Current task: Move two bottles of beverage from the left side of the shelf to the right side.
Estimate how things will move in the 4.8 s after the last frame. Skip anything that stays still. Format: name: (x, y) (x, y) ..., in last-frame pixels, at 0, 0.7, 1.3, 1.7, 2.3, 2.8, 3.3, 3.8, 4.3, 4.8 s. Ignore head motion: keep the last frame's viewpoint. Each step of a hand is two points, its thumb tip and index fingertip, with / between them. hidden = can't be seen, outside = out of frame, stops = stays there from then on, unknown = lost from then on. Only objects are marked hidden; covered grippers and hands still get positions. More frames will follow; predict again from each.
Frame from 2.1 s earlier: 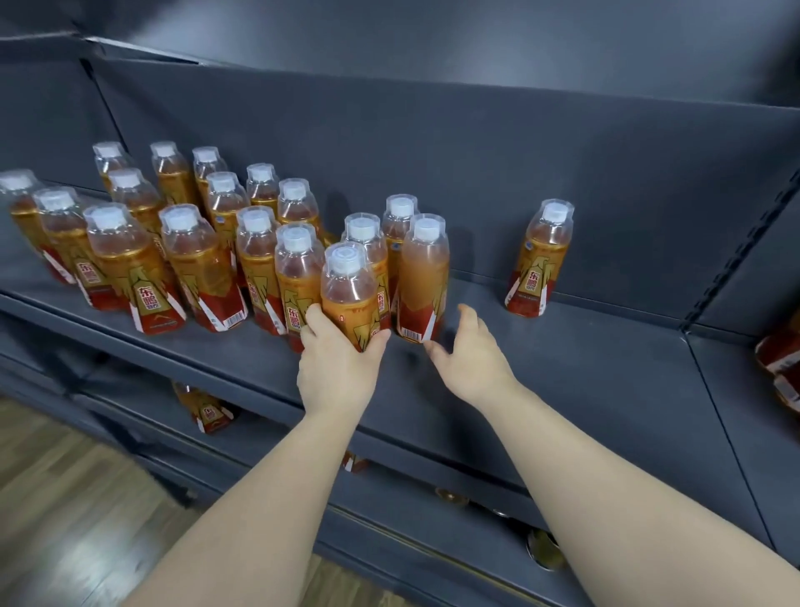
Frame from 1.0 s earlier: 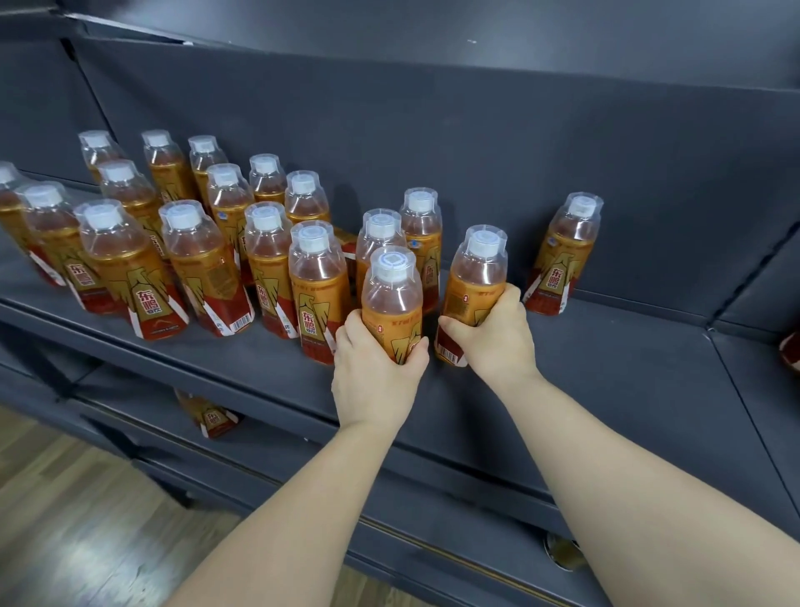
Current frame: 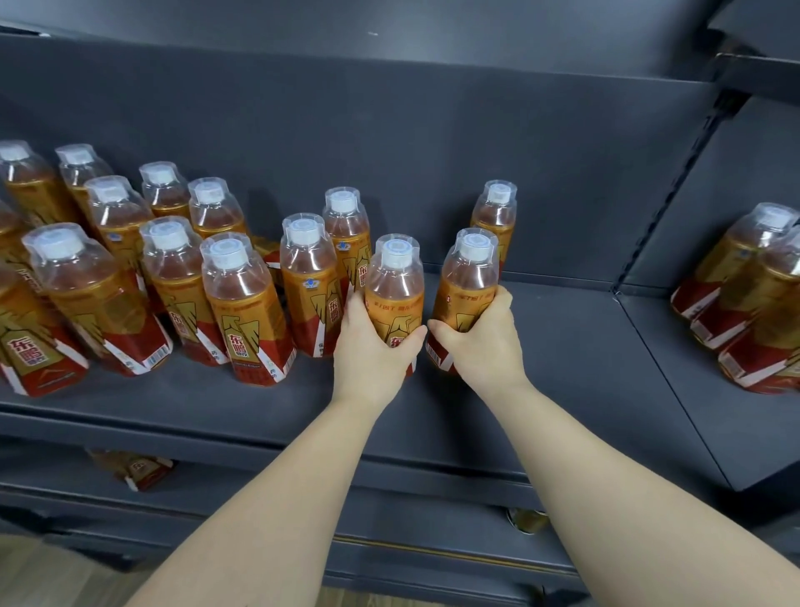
amber drink bottle with clear cap: (395, 300) (395, 298) (421, 325) (495, 432) outside outside outside outside outside outside
amber drink bottle with clear cap: (464, 297) (464, 297) (511, 341) (625, 472) outside outside outside outside outside outside
left hand: (427, 324)/(367, 283) (426, 327)/(361, 283) (452, 356)/(390, 303) (535, 469)/(453, 396) outside outside outside outside outside outside
right hand: (428, 317)/(483, 285) (430, 317)/(479, 292) (473, 351)/(531, 337) (559, 479)/(640, 461) outside outside outside outside outside outside

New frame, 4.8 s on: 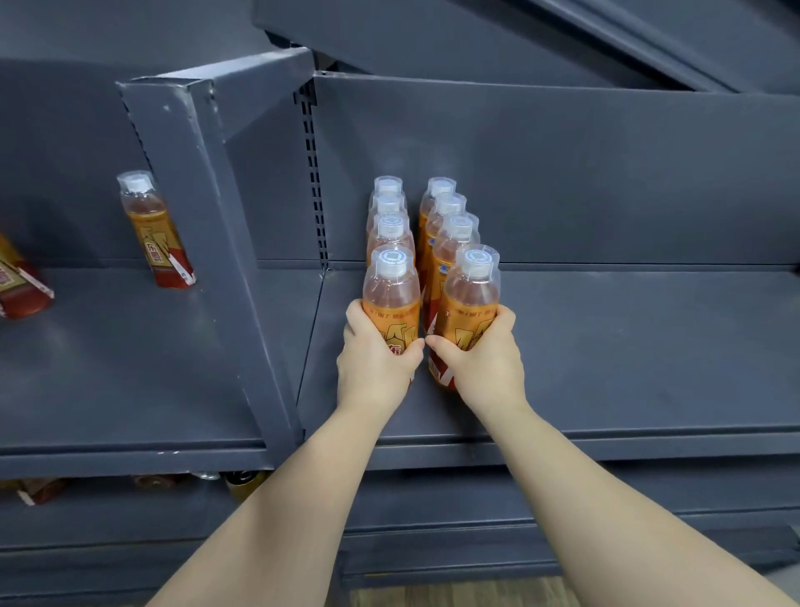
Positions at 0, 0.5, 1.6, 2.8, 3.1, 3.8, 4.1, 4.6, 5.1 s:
amber drink bottle with clear cap: (392, 312) (391, 306) (392, 307) (381, 326) stops
left hand: (422, 336)/(362, 301) (423, 331)/(362, 294) (422, 340)/(365, 301) (388, 489)/(358, 412) (217, 579)/(205, 495) outside outside outside outside
right hand: (428, 332)/(480, 310) (425, 323)/(475, 298) (431, 334)/(474, 306) (406, 471)/(434, 418) (250, 559)/(309, 479) outside outside outside outside

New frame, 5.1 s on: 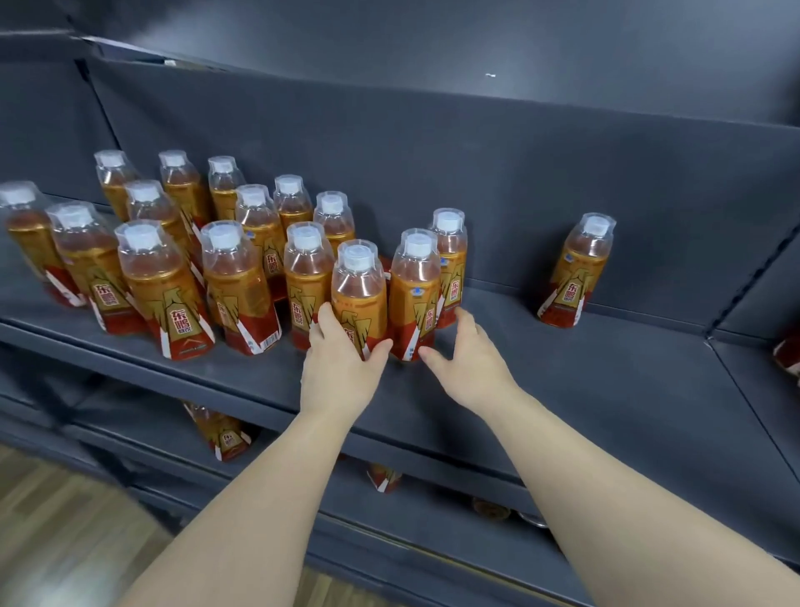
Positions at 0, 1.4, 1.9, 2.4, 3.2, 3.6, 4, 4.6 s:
amber drink bottle with clear cap: (360, 302) (417, 310) (417, 310) (420, 312) (693, 558) outside outside outside
amber drink bottle with clear cap: (414, 294) (492, 323) (493, 322) (495, 332) outside hidden hidden outside
left hand: (390, 337)/(325, 298) (445, 339)/(385, 304) (445, 345)/(392, 319) (447, 346)/(394, 321) outside/(619, 513) outside outside outside
right hand: (418, 346)/(448, 306) (458, 342)/(513, 313) (461, 343)/(508, 321) (464, 350)/(517, 330) outside outside outside outside

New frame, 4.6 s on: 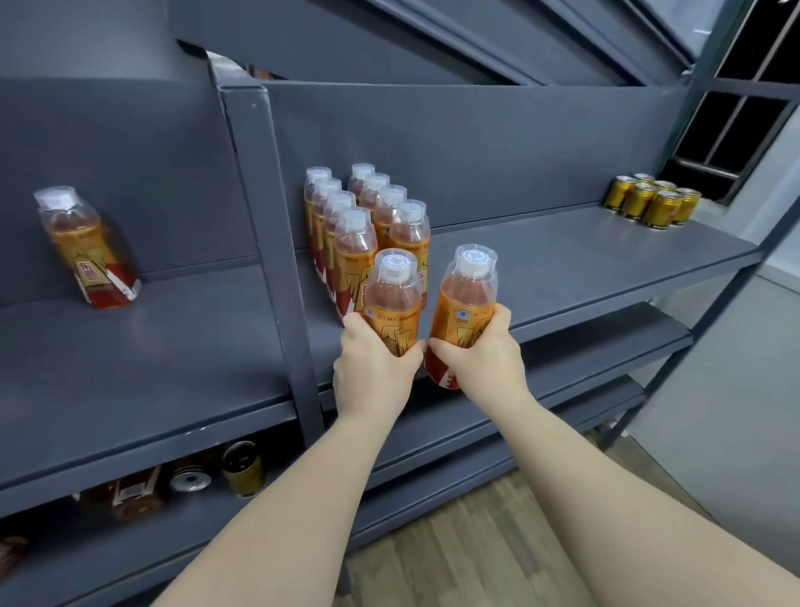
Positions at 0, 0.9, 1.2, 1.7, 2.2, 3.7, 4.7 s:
amber drink bottle with clear cap: (392, 314) (369, 291) stops
amber drink bottle with clear cap: (462, 315) (456, 272) (454, 271) (447, 268) (447, 268) (420, 326) hidden
left hand: (423, 335)/(367, 323) (406, 309)/(341, 297) (401, 317)/(340, 299) (400, 314)/(341, 296) (401, 316)/(343, 300) (140, 589)/(88, 547) outside
right hand: (430, 336)/(474, 314) (412, 307)/(443, 273) (416, 315)/(440, 286) (410, 311)/(435, 286) (408, 313)/(436, 288) (191, 569)/(227, 485) (24, 416)/(69, 361)

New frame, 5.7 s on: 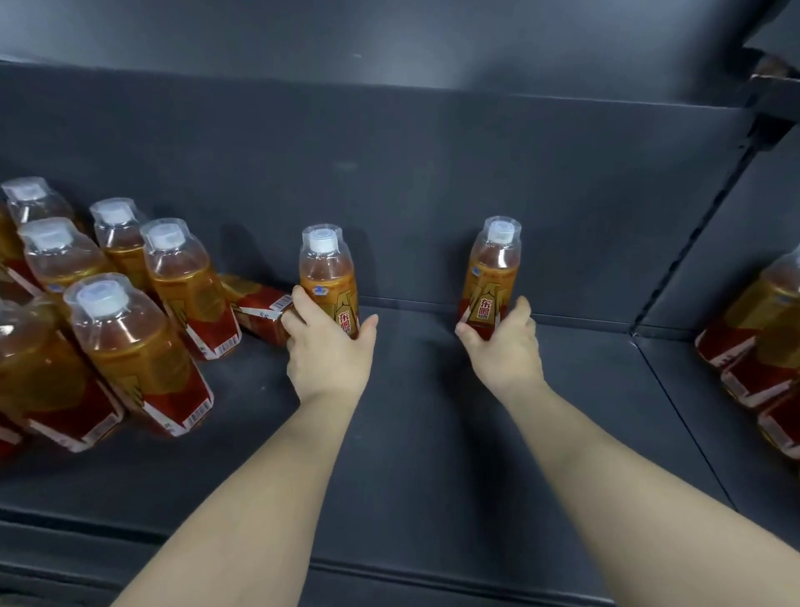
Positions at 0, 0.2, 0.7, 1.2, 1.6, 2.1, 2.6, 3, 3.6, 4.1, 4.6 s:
amber drink bottle with clear cap: (329, 283) (325, 281) (326, 280) (326, 281) (327, 282) (328, 285) (368, 345) (420, 483) outside outside outside
amber drink bottle with clear cap: (490, 278) (491, 275) (492, 274) (449, 283) (424, 290) (424, 296) (466, 365) (575, 525) outside outside hidden
left hand: (373, 315)/(295, 289) (369, 305)/(292, 283) (359, 302)/(292, 280) (360, 305)/(291, 281) (359, 311)/(291, 279) (359, 311)/(295, 281) (402, 380)/(331, 338) (476, 550)/(379, 485) outside outside unknown
right hand: (460, 322)/(524, 296) (454, 307)/(517, 287) (453, 295)/(507, 288) (424, 309)/(460, 300) (392, 313)/(435, 293) (392, 316)/(434, 301) (426, 386)/(481, 365) (522, 566)/(605, 545) outside outside unknown

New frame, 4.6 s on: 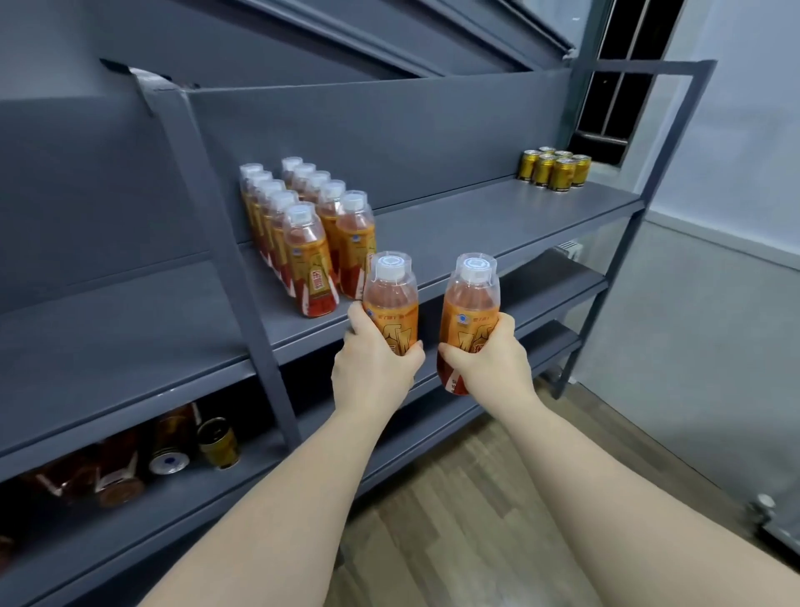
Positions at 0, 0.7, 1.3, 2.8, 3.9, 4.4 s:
amber drink bottle with clear cap: (391, 314) (436, 222) (392, 201) (341, 194) (334, 193) (335, 192)
amber drink bottle with clear cap: (469, 322) (493, 224) (434, 197) (376, 189) (368, 187) (369, 186)
left hand: (420, 337)/(357, 298) (459, 238)/(414, 218) (410, 211)/(371, 200) (363, 207)/(331, 200) (356, 208)/(323, 200) (356, 208)/(322, 197)
right hand: (441, 338)/(483, 320) (471, 239)/(499, 225) (421, 213)/(440, 200) (369, 205)/(381, 192) stops

